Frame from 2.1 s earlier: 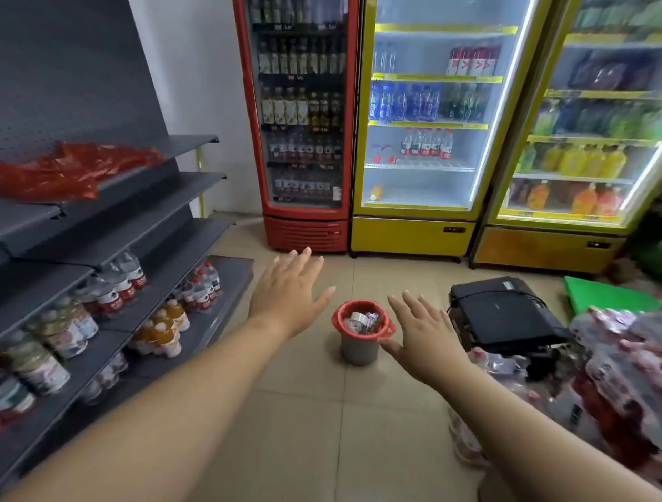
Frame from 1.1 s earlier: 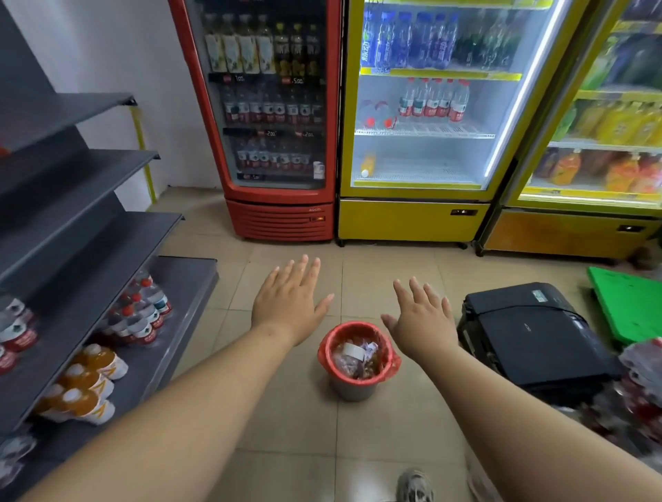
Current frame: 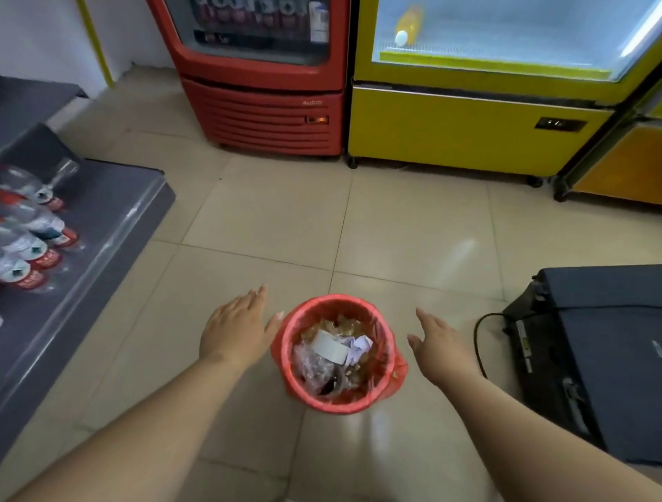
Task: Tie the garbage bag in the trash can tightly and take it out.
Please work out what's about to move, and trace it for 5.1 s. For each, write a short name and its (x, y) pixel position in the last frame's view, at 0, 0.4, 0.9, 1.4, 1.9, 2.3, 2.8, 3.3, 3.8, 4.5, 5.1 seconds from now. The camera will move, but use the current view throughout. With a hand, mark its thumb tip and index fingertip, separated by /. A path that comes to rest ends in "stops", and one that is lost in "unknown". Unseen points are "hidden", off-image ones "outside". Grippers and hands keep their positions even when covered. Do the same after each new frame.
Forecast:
filled red garbage bag: (337, 354) (337, 354) (336, 359) (332, 369) (326, 369) (326, 368) (329, 364) (332, 358) (330, 355) stops
left hand: (280, 309)/(261, 279) (284, 311)/(275, 305) (287, 319)/(282, 326) (283, 330)/(282, 335) (286, 309)/(288, 317) (290, 311)/(288, 311) (311, 286)/(313, 287) (311, 279)/(327, 283) (351, 298)/(357, 301) (336, 276)/(337, 304) (335, 292)/(334, 296)
right hand: (409, 331)/(419, 305) (404, 358)/(406, 345) (408, 371)/(404, 368) (394, 350)/(396, 350) (392, 307)/(385, 300) (390, 294)/(390, 288) (381, 286)/(383, 291) (355, 285)/(356, 288) (340, 282)/(336, 284) (335, 298)/(334, 296) (324, 320)/(324, 305)

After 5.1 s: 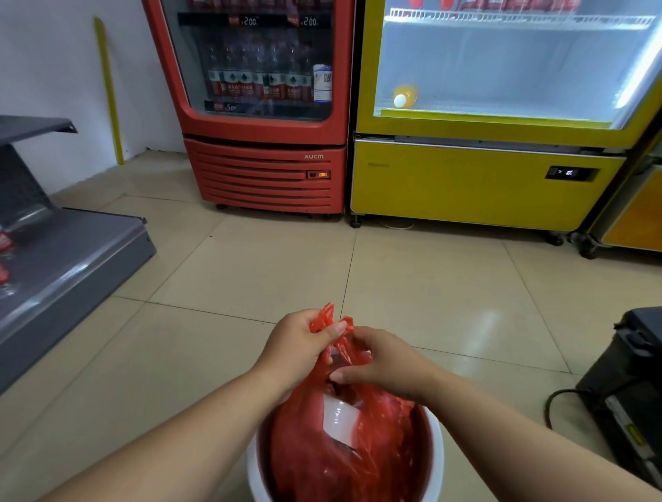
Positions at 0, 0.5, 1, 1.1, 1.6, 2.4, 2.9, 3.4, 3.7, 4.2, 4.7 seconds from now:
filled red garbage bag: (341, 431) (339, 430) (341, 435) (341, 437) (340, 443) (341, 448) (343, 444) (342, 443) (344, 439) (340, 438) (340, 434)
left hand: (350, 320)/(347, 329) (349, 329)/(342, 342) (347, 329)/(345, 348) (347, 329)/(343, 349) (309, 323)/(298, 347) (291, 327)/(280, 353) (282, 340)/(269, 366) (284, 334)/(290, 355) (298, 318)/(309, 335) (359, 372)/(368, 382) (370, 374)/(371, 376)
right hand: (332, 372)/(332, 347) (355, 336)/(340, 336) (323, 364)/(360, 353) (325, 355)/(361, 355) (369, 392)/(385, 402) (358, 410)/(371, 432) (410, 394)/(432, 425) (414, 379)/(432, 408) (397, 351)/(401, 374) (357, 327)/(364, 346) (352, 366)/(364, 370)

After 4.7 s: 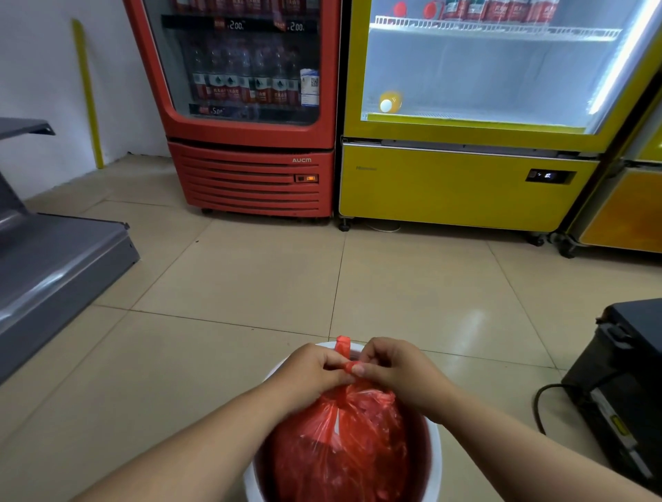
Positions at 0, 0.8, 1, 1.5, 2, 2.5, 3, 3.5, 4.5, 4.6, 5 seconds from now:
filled red garbage bag: (338, 437) (338, 443) (338, 442) (337, 443) (337, 443) (334, 444) (332, 448) (333, 448) (343, 430) (348, 418) (408, 290)
left hand: (367, 375)/(368, 377) (342, 365)/(348, 352) (342, 367)/(338, 366) (343, 364)/(351, 360) (340, 376)/(341, 390) (335, 372)/(331, 391) (328, 374)/(332, 371) (312, 369)/(315, 369) (274, 391)/(277, 389) (276, 393)/(278, 394) (258, 310)/(254, 327)
right hand: (348, 367)/(361, 371) (329, 392)/(338, 396) (333, 390)/(345, 398) (342, 380)/(357, 393) (345, 383)/(348, 382) (335, 382)/(345, 391) (345, 395)/(356, 407) (338, 407)/(347, 391) (337, 391)/(354, 382) (340, 377)/(359, 369) (403, 265)/(442, 236)

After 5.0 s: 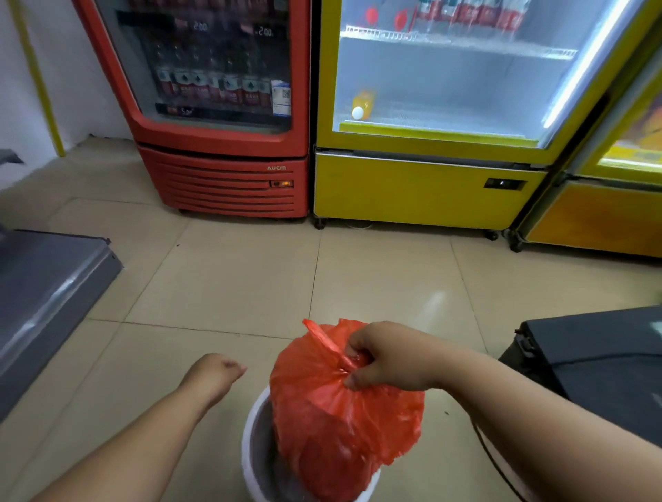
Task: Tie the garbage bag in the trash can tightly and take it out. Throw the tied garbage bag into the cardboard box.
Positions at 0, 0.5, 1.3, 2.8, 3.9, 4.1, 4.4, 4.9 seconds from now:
filled red garbage bag: (344, 406) outside hidden hidden hidden hidden hidden hidden
left hand: (245, 368)/(243, 378) (557, 80)/(518, 125) unknown

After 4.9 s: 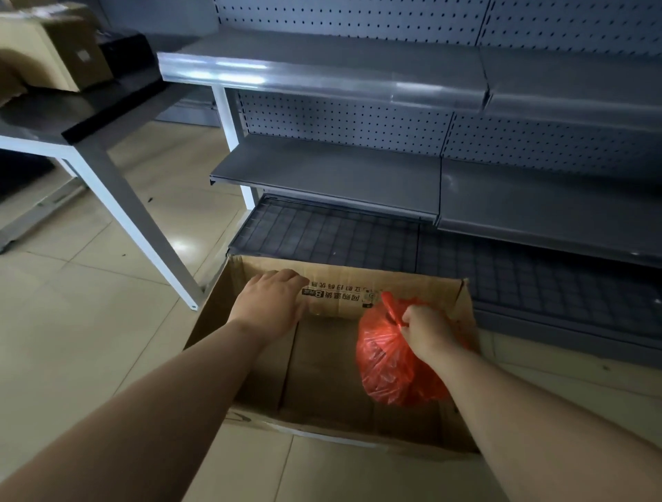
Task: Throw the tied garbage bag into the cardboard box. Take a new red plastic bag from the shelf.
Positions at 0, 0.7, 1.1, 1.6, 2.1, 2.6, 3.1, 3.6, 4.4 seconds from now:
filled red garbage bag: (405, 354) (370, 377) (370, 377) hidden hidden hidden hidden hidden hidden
left hand: (312, 295)/(312, 272) (324, 229)/(328, 204) (536, 114)/(523, 91) unknown
right hand: (402, 321)/(402, 317) (442, 252)/(449, 237) outside unknown

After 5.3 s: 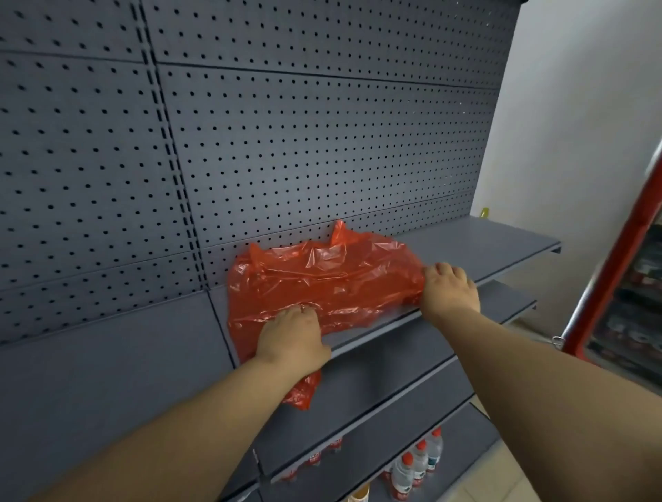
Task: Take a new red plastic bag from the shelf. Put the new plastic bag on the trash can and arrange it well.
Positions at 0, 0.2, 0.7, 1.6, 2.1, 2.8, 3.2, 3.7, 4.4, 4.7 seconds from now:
empty red plastic bag: (321, 288) (324, 287) (354, 292) outside outside hidden outside outside outside outside
left hand: (323, 341)/(312, 315) (311, 337)/(299, 328) (263, 304)/(265, 311) outside/(657, 310) outside unknown
right hand: (433, 291)/(429, 269) (439, 286)/(434, 263) (471, 267)/(464, 270) outside unknown

